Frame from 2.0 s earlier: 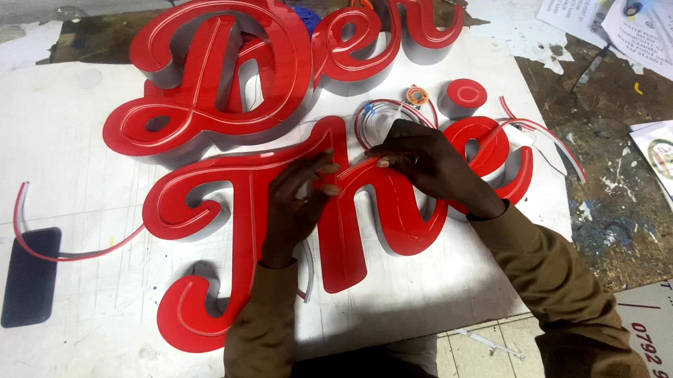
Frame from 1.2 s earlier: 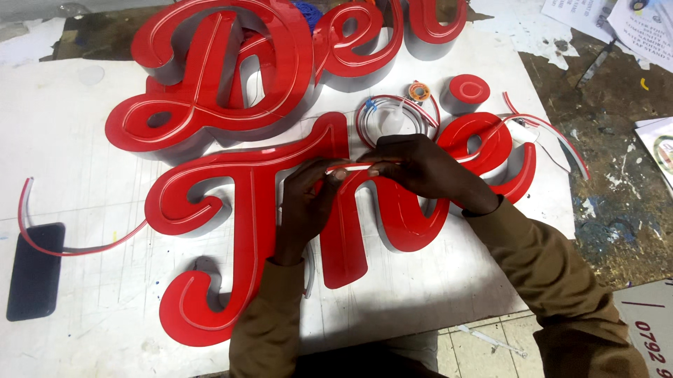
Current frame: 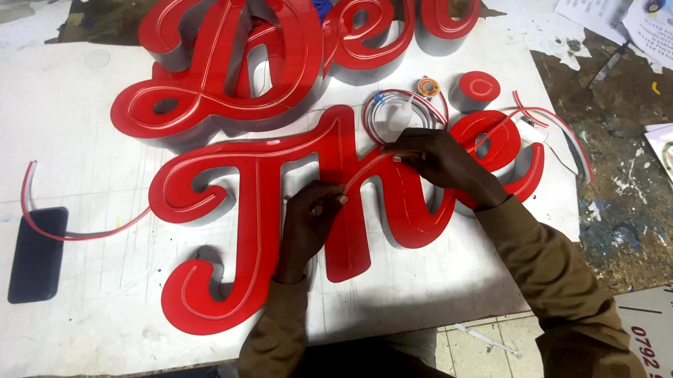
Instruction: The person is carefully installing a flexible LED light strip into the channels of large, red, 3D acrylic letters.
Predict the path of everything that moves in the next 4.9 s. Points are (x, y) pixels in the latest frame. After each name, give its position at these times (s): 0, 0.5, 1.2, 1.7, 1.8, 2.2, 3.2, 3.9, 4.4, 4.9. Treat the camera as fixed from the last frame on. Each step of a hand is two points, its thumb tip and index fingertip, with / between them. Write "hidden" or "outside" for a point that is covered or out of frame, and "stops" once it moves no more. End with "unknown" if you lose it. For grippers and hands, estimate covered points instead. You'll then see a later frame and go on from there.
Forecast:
long red and white flexible LED strip: (473, 145) (469, 141) (469, 140) (466, 138) (466, 138) (460, 136) (474, 131) (467, 129) (463, 126) (457, 127)
left hand: (344, 194)/(345, 185) (352, 205)/(349, 186) (391, 192)/(392, 175) (362, 197)/(362, 186) (360, 197)/(358, 186) (352, 198)/(350, 185) (348, 193)/(344, 185) (340, 178)/(337, 176) (356, 188)/(351, 173) (329, 172)/(336, 169)
right hand: (396, 157)/(380, 148) (397, 161)/(383, 153) (390, 164)/(368, 156) (395, 182)/(380, 172) (394, 182)/(381, 173) (396, 176)/(383, 166) (403, 166)/(393, 162) (396, 162)/(389, 161) (378, 155)/(371, 159) (375, 168)/(368, 168)

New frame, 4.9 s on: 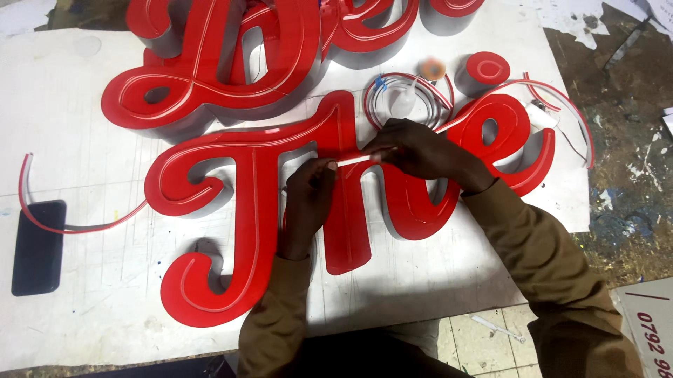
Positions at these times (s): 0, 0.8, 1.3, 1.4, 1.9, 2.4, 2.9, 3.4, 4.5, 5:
long red and white flexible LED strip: (465, 113) (463, 113) (380, 119) (375, 115) (448, 96) (636, 107) (537, 120) (519, 118) (514, 126) (470, 111)
left hand: (329, 163)/(336, 159) (341, 173)/(350, 163) (191, 161)/(204, 163) (173, 167)/(192, 174) (257, 185)/(264, 183) (331, 192)/(320, 154) (309, 145)/(310, 138) (312, 153)/(309, 169) (339, 163)/(341, 156) (359, 153)/(364, 153)
right hand: (377, 158)/(370, 159) (376, 168)/(371, 161) (482, 102)/(470, 84) (509, 80)/(506, 81) outside/(664, 31) (576, 41)/(534, 42) (467, 67)/(439, 85) (445, 76)/(425, 103) (486, 111)/(475, 93) (376, 146)/(366, 146)

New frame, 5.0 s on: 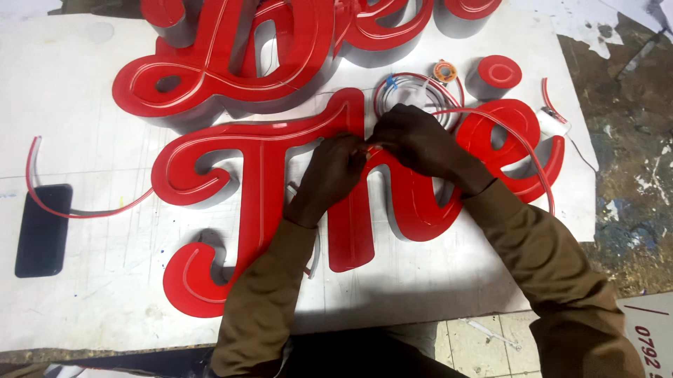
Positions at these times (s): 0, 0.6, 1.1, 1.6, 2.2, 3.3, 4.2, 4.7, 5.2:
long red and white flexible LED strip: (478, 113) (479, 111) (487, 114) (497, 128) (503, 128) (508, 133) stops
left hand: (365, 151)/(370, 151) (359, 164)/(365, 160) (356, 164)/(363, 157) (365, 159)/(367, 156) stops

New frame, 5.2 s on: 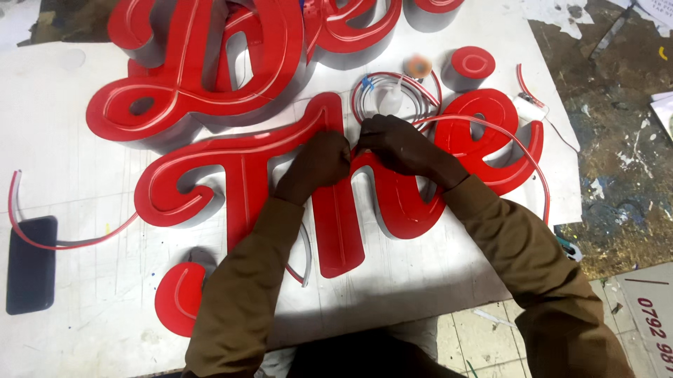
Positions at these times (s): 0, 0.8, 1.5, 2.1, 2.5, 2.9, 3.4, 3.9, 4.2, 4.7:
long red and white flexible LED strip: (489, 124) (488, 124) (499, 136) (426, 165) (433, 177) (435, 183) (477, 219) (480, 224) (478, 229) (477, 220)
left hand: (350, 161)/(350, 164) (349, 163)/(352, 163) (347, 167)/(360, 152) (352, 163)/(360, 154) (355, 161)/(361, 152) (354, 159)/(360, 153) (356, 152)/(358, 156) (356, 156)/(363, 149) (359, 148)/(366, 146) (364, 140)/(370, 145)
right hand: (373, 147)/(355, 151) (377, 144)/(360, 147) (394, 146)/(378, 144) (392, 157)/(376, 149) (390, 156)/(374, 148) (388, 149)/(374, 146) (387, 155)/(377, 145) (401, 165)/(389, 154) (397, 167)/(385, 155) (403, 167)/(386, 150)

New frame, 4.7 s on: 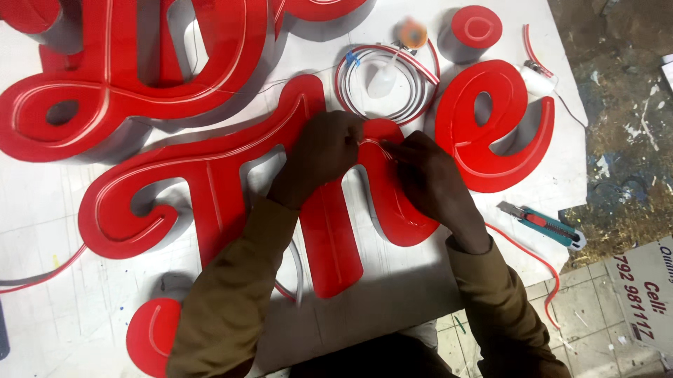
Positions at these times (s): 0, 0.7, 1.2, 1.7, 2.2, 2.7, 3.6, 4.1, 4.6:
long red and white flexible LED strip: (490, 228) (482, 225) (486, 225) (486, 236) (494, 251) (496, 260) (411, 196) (402, 213) (404, 209)
left hand: (354, 135)/(361, 140) (354, 139)/(367, 130) (357, 146)/(362, 147) (372, 137)/(385, 140) (371, 147)/(384, 146) (368, 148)/(380, 150) (384, 159)/(379, 154) (390, 163)/(380, 151) (401, 159)/(392, 153)
right hand: (402, 167)/(382, 147) (397, 171)/(377, 147) (399, 167)/(378, 152) (399, 169)/(378, 153) (409, 195)/(399, 175) (406, 197)/(394, 181) (402, 200)/(392, 181) (408, 234)/(404, 204) (420, 233)/(409, 209)

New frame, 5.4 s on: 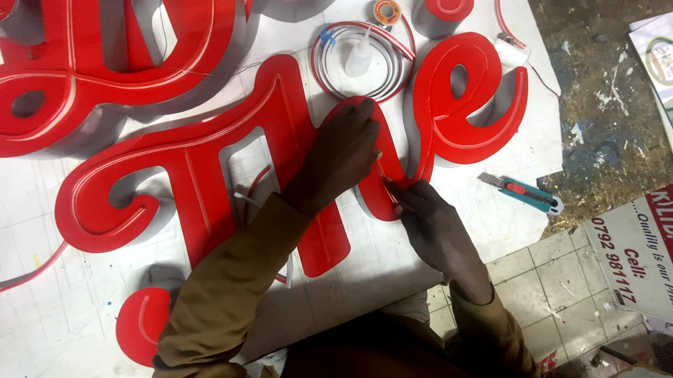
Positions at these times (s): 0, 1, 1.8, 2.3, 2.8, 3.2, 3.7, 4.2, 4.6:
long red and white flexible LED strip: (391, 193) (407, 212) (415, 193) (415, 196) stops
left hand: (383, 154)/(371, 138) (378, 175)/(368, 143) (381, 177)/(376, 141) (383, 174)/(376, 139) (391, 185)/(379, 146) (393, 184)/(387, 174) (402, 201)/(385, 187) (413, 201)/(385, 186) (412, 200)/(387, 186)
right hand: (395, 205)/(388, 185) (416, 230)/(408, 202) (436, 186)/(423, 185) (430, 186)/(418, 188) stops

